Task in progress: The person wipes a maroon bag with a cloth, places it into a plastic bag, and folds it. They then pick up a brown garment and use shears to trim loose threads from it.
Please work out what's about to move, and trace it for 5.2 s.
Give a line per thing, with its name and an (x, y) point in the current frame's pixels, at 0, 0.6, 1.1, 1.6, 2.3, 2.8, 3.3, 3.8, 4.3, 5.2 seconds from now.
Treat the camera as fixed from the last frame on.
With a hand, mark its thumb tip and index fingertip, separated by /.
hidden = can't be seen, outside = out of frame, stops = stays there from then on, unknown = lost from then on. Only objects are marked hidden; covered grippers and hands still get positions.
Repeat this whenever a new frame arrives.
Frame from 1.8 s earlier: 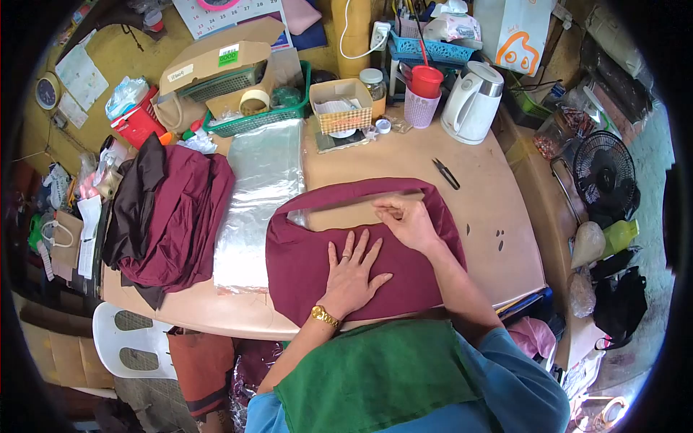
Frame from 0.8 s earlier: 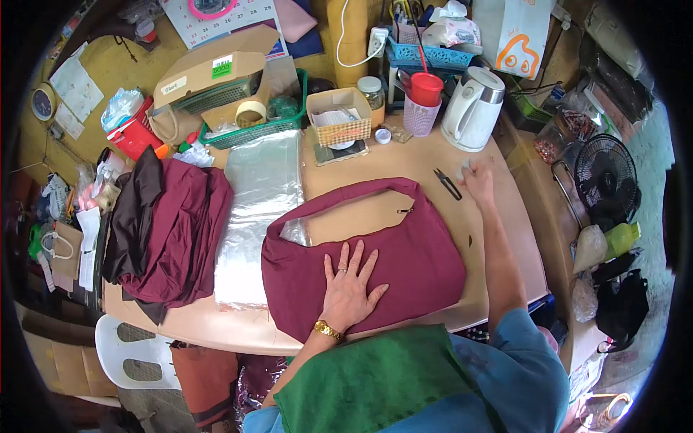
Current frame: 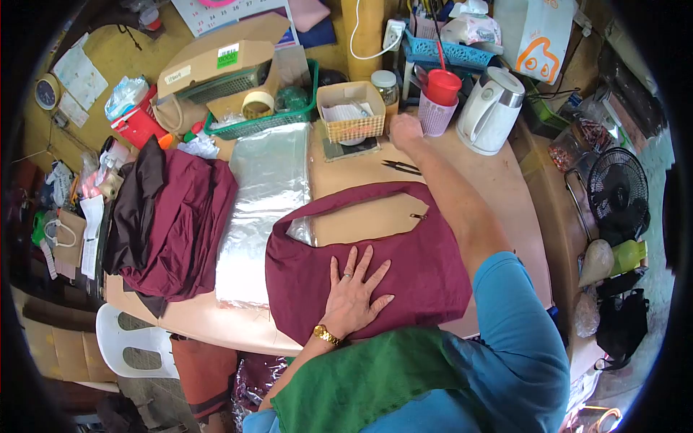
maroon shoulder bag: (377, 277) (377, 277) (371, 290) (371, 290) (369, 294) (369, 296) (368, 297) (363, 300) (374, 305) (370, 307)
small white wiping cloth: (415, 190) (379, 239) (355, 251) (363, 246) (370, 232) (353, 252) (354, 258) (378, 263) (395, 263) (373, 273)
left hand: (392, 295)/(385, 260) (391, 302)/(384, 263) (391, 299)/(372, 263) (391, 298)/(372, 262) unknown
right hand: (392, 124)/(395, 126) (385, 235)/(386, 235) (372, 254)/(368, 251) (373, 248)/(367, 242) (379, 234)/(374, 228) (365, 258)/(361, 256) (365, 266)/(362, 259) (385, 261)/(384, 259) (402, 260)/(395, 253) (381, 269)/(378, 269)

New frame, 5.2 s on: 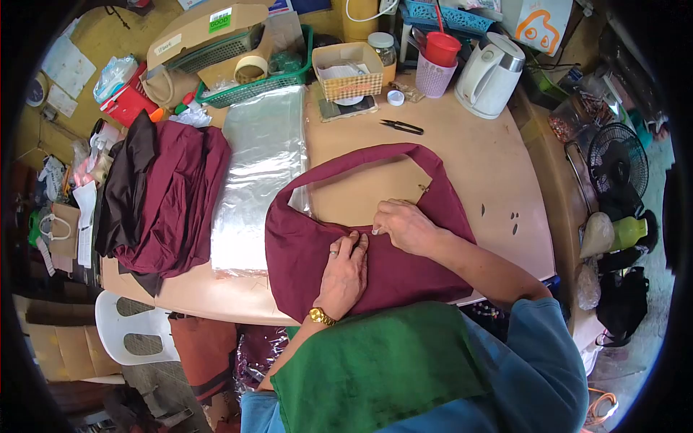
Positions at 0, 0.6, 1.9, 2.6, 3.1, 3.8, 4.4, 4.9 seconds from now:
maroon shoulder bag: (372, 268) (375, 268) (377, 270) (378, 274) (375, 275) (387, 275) (388, 280) (391, 281)
small white wiping cloth: (376, 229) hidden (376, 230) (374, 243) (373, 253) (327, 210) (334, 242) (352, 253)
left hand: (362, 256)/(363, 232) (362, 257)/(366, 232) (366, 259)/(367, 237) (365, 257)/(368, 233) (298, 205)/(298, 196) (338, 237)/(324, 212) (330, 240)/(317, 209) (334, 236)/(319, 209)
right hand: (383, 227)/(380, 228) (386, 226)/(380, 224) (388, 226)/(385, 228) (379, 240)/(375, 237) (379, 252)/(376, 251) (331, 202)/(334, 202) (336, 243)/(342, 239) (355, 249)/(356, 246)

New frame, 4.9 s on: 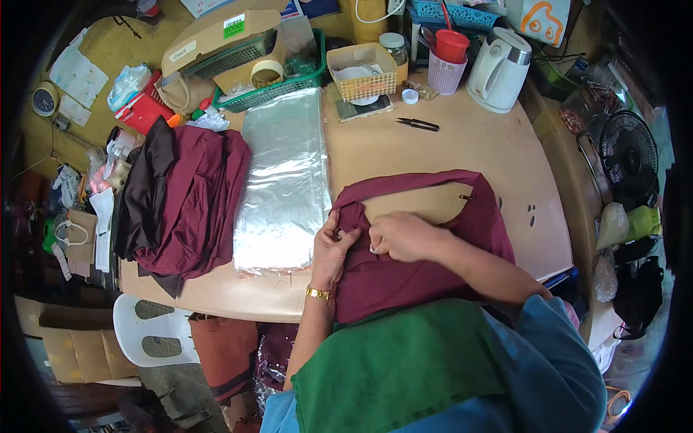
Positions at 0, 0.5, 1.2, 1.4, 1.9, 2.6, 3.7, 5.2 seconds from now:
maroon shoulder bag: (414, 275) (414, 271) (420, 262) (399, 260) (390, 268) (391, 274) (390, 265) (391, 266)
small white wiping cloth: (375, 248) (364, 215) (392, 189) (399, 181) (419, 163) (423, 174) (403, 191) (413, 200)
left hand: (357, 232)/(341, 206) (354, 233)/(336, 206) (421, 217)/(426, 201) (404, 232)/(416, 210) (404, 245)/(406, 228) (410, 253)/(407, 236) (411, 229)/(410, 207) (413, 237)/(419, 211)
right hand: (378, 243)/(378, 241) (371, 213)/(376, 213) (421, 170)/(421, 170) (417, 128)/(416, 125) (424, 167)/(431, 164) (429, 177)/(429, 178) (415, 185)/(415, 186) (427, 194)/(429, 197)

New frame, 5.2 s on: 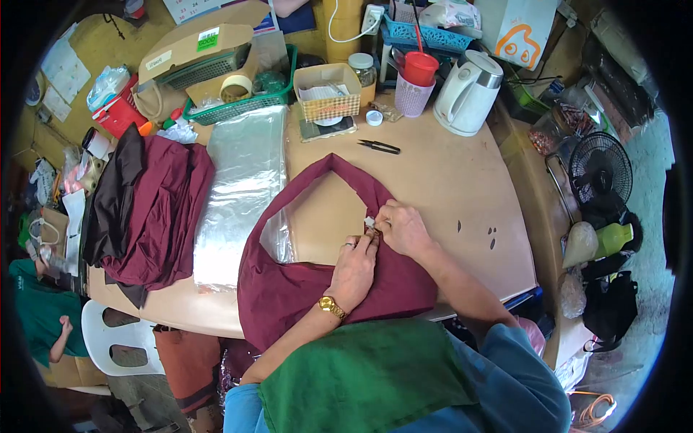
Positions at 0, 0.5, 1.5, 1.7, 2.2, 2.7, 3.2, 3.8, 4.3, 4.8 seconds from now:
maroon shoulder bag: (344, 288) (345, 286) (344, 270) (345, 268) (352, 266) (346, 241) (358, 244) (359, 272) (354, 276) (346, 267)
small white wiping cloth: (369, 222) (380, 197) (376, 129) stops
left hand: (366, 260)/(373, 234) (370, 252)/(378, 230) (346, 312)/(341, 260) (280, 321)/(284, 291) (264, 273)/(263, 270) (281, 348)/(278, 340) (271, 284)/(279, 273) (335, 298)/(317, 261) (248, 202)/(277, 193) (244, 218)/(261, 196)
right hand: (382, 218)/(384, 221) (394, 196)/(389, 196) (392, 262)/(394, 223) (434, 284)/(426, 273) (441, 236)/(443, 232) (430, 239)/(433, 230) (442, 255)/(442, 252) (381, 283)/(388, 241) (403, 169)/(372, 184) (448, 179)/(401, 170)

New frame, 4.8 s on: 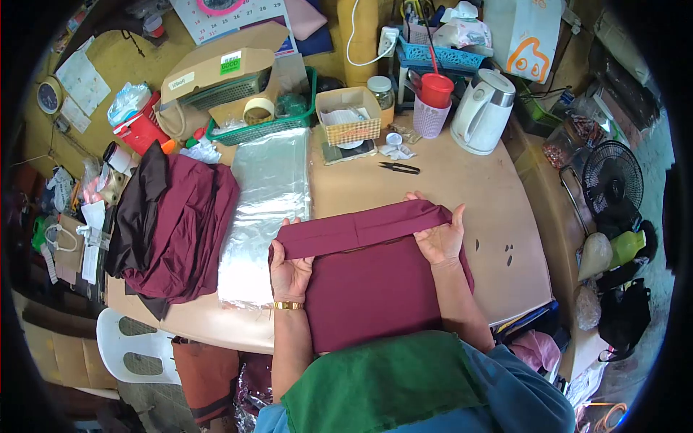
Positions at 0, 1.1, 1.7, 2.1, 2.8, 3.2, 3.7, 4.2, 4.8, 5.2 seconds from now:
maroon shoulder bag: (370, 287) (373, 291) (373, 260) (365, 259) (368, 257) (392, 249) stops
left hand: (271, 239)/(287, 218) (263, 238)/(306, 219) (355, 328)/(362, 279) (302, 311)/(307, 307) (298, 316)/(303, 319) (245, 288)/(241, 288) (264, 270)/(251, 243) (258, 257)/(254, 248) (227, 284)/(222, 270) (231, 301)/(235, 302)
right hand: (466, 200)/(421, 193) (299, 245)/(302, 231) (420, 276)/(417, 239) (454, 281)/(432, 261) (404, 301)/(398, 264) (327, 287)/(328, 271) (250, 280)/(251, 276) (269, 323)/(266, 316) (250, 302)/(236, 271) (253, 286)/(249, 273)

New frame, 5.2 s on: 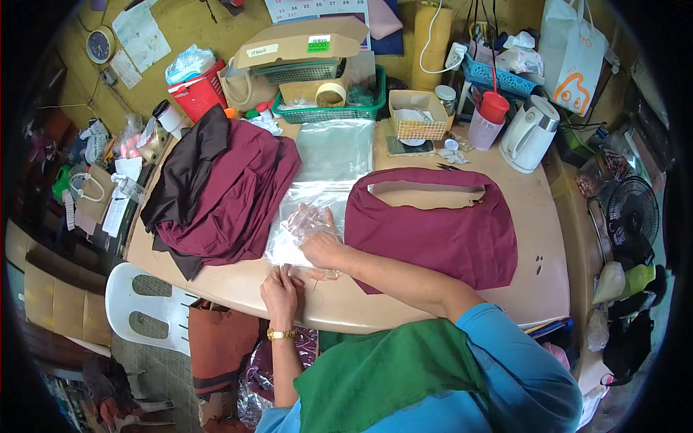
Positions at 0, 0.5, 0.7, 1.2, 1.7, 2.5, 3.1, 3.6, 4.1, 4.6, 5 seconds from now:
clear plastic bag: hidden hidden hidden (321, 215) (218, 339) (293, 307) (364, 275) (390, 305) (397, 300) (404, 300) (406, 296)
left hand: (282, 266)/(285, 268) (288, 267)/(293, 271) (291, 271)/(297, 275) (288, 275)/(292, 278) (131, 406)/(137, 398) (379, 292)/(383, 290) (448, 311)/(450, 302) (404, 268)/(390, 258) (417, 272)/(411, 249) (443, 273)/(435, 265) (439, 252)/(428, 258)
right hand: (304, 256)/(301, 244) (310, 282)/(311, 280) (308, 275)/(310, 269) (298, 262)/(297, 258) (314, 267)/(299, 260) (411, 270)/(396, 266) (424, 269)/(421, 256) (478, 249)/(475, 238) (454, 283)/(449, 271) (455, 263)/(459, 246) (463, 241)/(460, 250)

